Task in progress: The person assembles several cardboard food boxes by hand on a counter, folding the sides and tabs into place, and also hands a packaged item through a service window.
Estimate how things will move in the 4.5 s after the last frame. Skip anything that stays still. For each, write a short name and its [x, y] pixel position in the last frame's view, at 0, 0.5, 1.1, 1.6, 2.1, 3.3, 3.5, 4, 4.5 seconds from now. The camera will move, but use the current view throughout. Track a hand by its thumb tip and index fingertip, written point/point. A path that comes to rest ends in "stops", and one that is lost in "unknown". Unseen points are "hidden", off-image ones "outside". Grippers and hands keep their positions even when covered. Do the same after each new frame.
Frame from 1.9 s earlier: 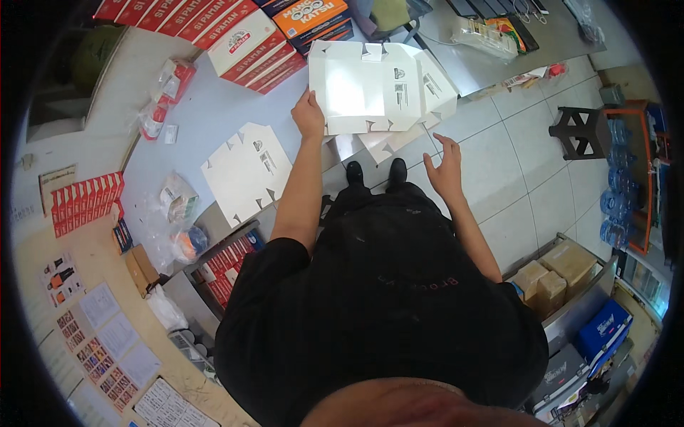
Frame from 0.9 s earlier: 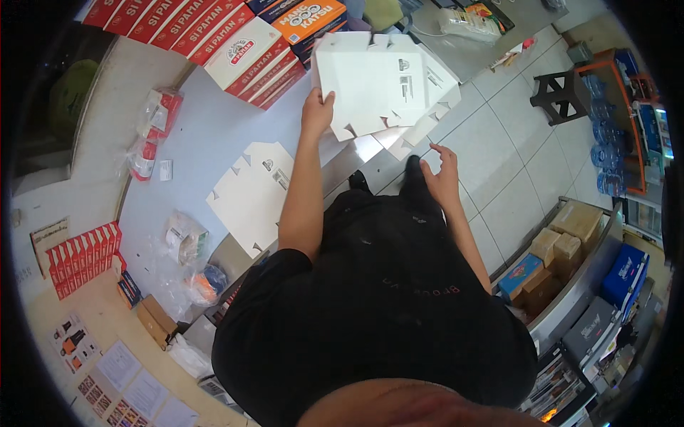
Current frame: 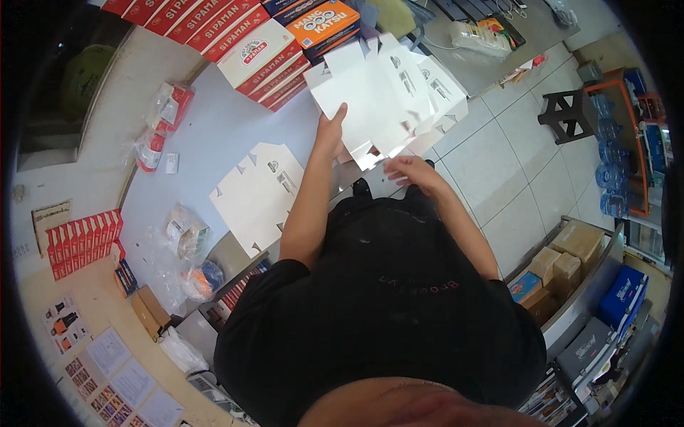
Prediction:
red and white cardboard food box: [369, 98] [416, 55] [378, 64] [347, 60] [340, 68] [468, 98] [491, 123] [500, 119] [483, 127]
left hand: [347, 104]/[345, 98] [399, 107]/[404, 117] [397, 84]/[400, 74] [398, 92]/[397, 73] [403, 95]/[400, 73] [448, 85]/[452, 74] [475, 116]/[482, 108] [501, 110]/[512, 111] [466, 122]/[473, 124]
right hand: [389, 170]/[387, 161] [452, 112]/[457, 100] [434, 140]/[430, 115] [438, 120]/[424, 93] [426, 112]/[424, 93] [472, 125]/[491, 122] [491, 155]/[515, 150] [484, 186]/[514, 163] [452, 177]/[490, 132]

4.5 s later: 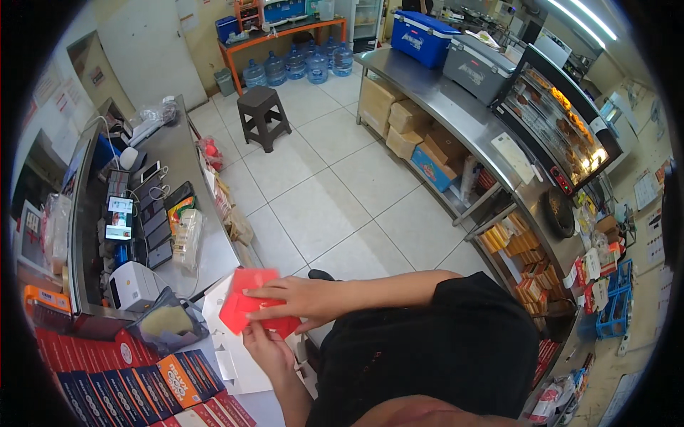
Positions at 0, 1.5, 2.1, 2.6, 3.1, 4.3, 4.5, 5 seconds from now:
red and white cardboard food box: [254, 304] [246, 323] [258, 316] [266, 339] [243, 353] [293, 364] [293, 382] [304, 381]
left hand: [252, 317]/[254, 305] [238, 339]/[242, 314] [268, 330]/[265, 319] [240, 365]/[214, 297] [274, 350]/[219, 333] [256, 384]/[259, 356] [286, 395]/[262, 387] [291, 393]/[283, 391]
right hand: [300, 333]/[254, 314] [278, 323]/[275, 312] [283, 330]/[269, 311] [249, 271]/[231, 263] [259, 316]/[236, 329] [279, 333]/[270, 331] [285, 334]/[282, 335] [291, 335]/[288, 336]

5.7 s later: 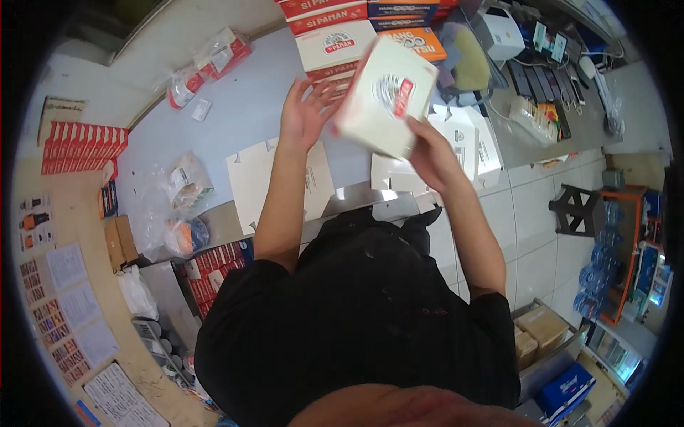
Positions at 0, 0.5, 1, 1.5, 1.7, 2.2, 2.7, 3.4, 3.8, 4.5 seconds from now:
red and white cardboard food box: [385, 96] [335, 34] stops
red and white cardboard food box: [417, 160] [417, 160] [426, 149] [476, 140] [521, 127] [521, 146] [455, 228] [400, 313] [366, 342] [366, 339]
left hand: [309, 81]/[323, 84] [316, 135]/[324, 131] [364, 171]/[360, 164] [433, 161]/[427, 146] [488, 161]/[485, 151] [496, 155]/[491, 143] [449, 180]/[437, 159] [384, 184]/[355, 158] [375, 194]/[357, 195] [332, 231]/[326, 207]
right hand: [413, 116]/[398, 111] [333, 44]/[332, 51] [448, 157]/[470, 152] [540, 183]/[508, 156] [489, 201]/[499, 167] [494, 189]/[492, 175] [479, 184]/[478, 173] [422, 183]/[425, 174] [391, 175]/[392, 165] [378, 188]/[373, 182]

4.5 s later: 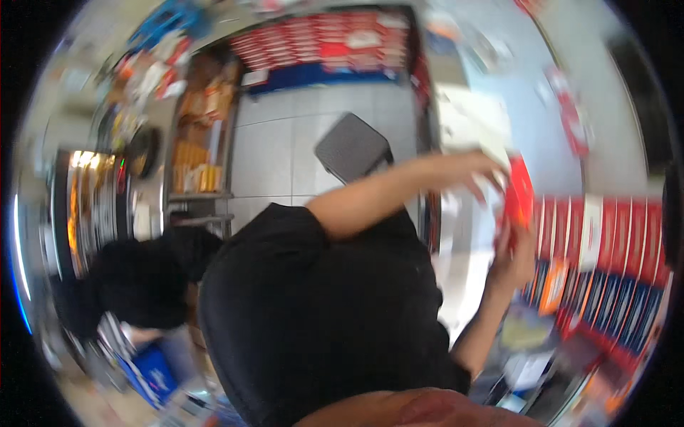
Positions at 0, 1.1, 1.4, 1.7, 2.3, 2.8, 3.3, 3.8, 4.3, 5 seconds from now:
red and white cardboard food box: [515, 197] [522, 206] [524, 213] [529, 207] [526, 221] [526, 213] [522, 219] [522, 226] [511, 233] [517, 290]
left hand: [500, 181]/[508, 181] [514, 205]/[520, 199] [515, 217]/[523, 212] [525, 169]/[533, 178] [512, 192]/[518, 196] [518, 202]/[524, 194] [512, 216]/[522, 202] [510, 216]/[523, 206] [509, 205]/[515, 196] [519, 225]/[549, 230]
right hand: [507, 227]/[515, 224] [504, 231]/[525, 232] [497, 232]/[533, 233] [485, 246]/[523, 241] [479, 249]/[517, 219] [508, 241]/[525, 232] [507, 236]/[517, 237] [511, 235]/[522, 232] [510, 239]/[523, 239] [531, 283]/[549, 263]

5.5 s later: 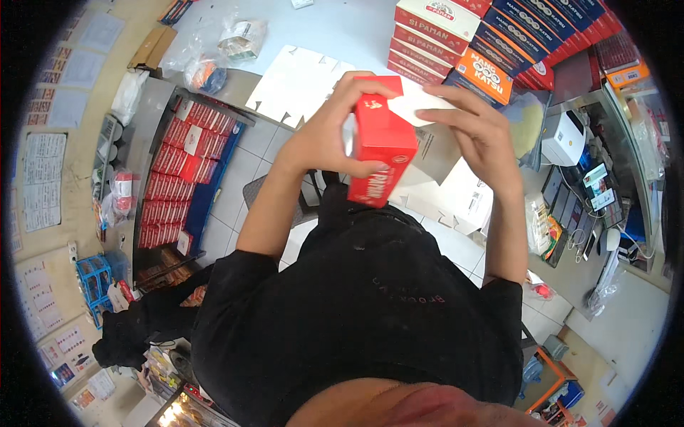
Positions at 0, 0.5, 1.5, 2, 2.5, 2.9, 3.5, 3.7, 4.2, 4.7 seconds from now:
red and white cardboard food box: [390, 139] [361, 117] [392, 205] [392, 202] [390, 201] [392, 203] [389, 181] [387, 122] [451, 7] [455, 5]
left hand: [379, 164]/[389, 92] [317, 74]/[360, 82] [339, 202]/[353, 155] [339, 189]/[346, 165] [338, 207]/[347, 205] [345, 188]/[347, 181] [364, 150]/[358, 124] [358, 66]/[355, 55] [344, 101]/[349, 107] [410, 14]/[405, 3]
right hand: [447, 122]/[423, 108] [410, 174]/[404, 127] [462, 199]/[450, 162] [437, 210]/[451, 168] [445, 255]/[438, 227] [444, 208]/[439, 197] [432, 179]/[436, 185] [410, 142]/[416, 143] [443, 17]/[438, 22] [479, 34]/[494, 41]

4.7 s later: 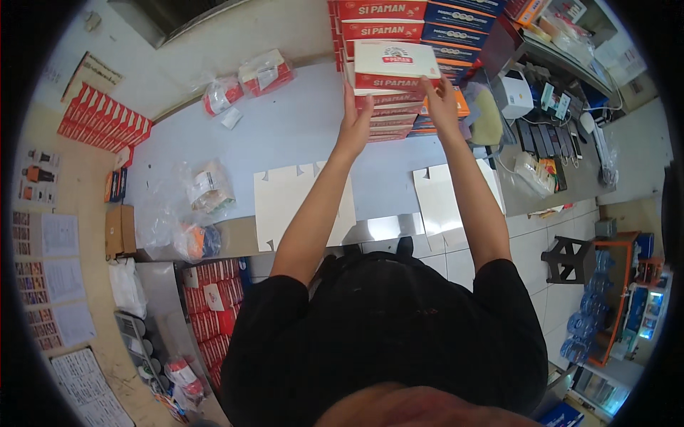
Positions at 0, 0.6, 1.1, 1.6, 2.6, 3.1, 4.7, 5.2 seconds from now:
red and white cardboard food box: [454, 197] [454, 197] [457, 200] [467, 201] [539, 181] [517, 194] [514, 157] [509, 163]
left hand: [368, 98]/[347, 85] [393, 158]/[375, 140] [412, 183]/[403, 166] [423, 176]/[420, 169] [476, 173]/[467, 160] [516, 170]/[513, 166] [521, 200]/[526, 195] [513, 182]/[514, 181]
right hand: [422, 78]/[430, 72] [458, 139]/[464, 132] [445, 228]/[454, 216] [458, 221]/[460, 214] [529, 223]/[537, 218] [512, 233]/[517, 216] [520, 206]/[529, 206] [513, 209]/[520, 206]

